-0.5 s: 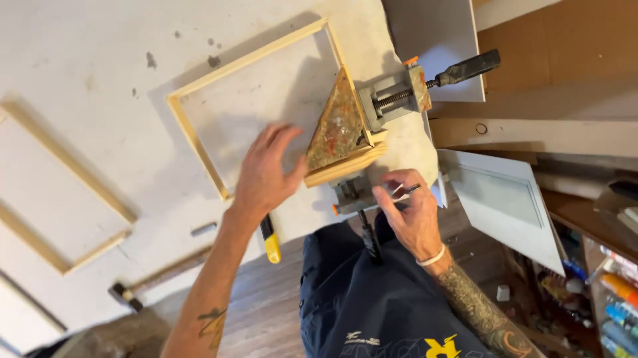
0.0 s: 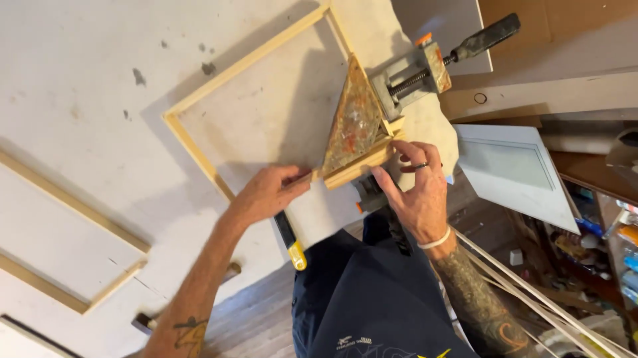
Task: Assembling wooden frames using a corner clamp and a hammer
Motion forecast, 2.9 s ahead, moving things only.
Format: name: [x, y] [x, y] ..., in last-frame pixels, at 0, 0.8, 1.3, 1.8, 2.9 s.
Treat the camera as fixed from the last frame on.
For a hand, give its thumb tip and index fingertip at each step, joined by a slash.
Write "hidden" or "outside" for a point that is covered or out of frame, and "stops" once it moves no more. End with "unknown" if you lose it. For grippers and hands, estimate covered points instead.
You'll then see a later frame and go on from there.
short wooden block: [359, 166] [360, 161] [360, 161] [361, 160] [343, 170]
left hand: [310, 185]/[305, 184] [306, 182]/[313, 177] [307, 182]/[316, 175] [303, 183]/[313, 172] [308, 188]/[313, 168]
right hand: [374, 168]/[395, 145] [411, 229]/[383, 242] [397, 239]/[420, 218] [355, 183]/[393, 146] [352, 179]/[387, 145]

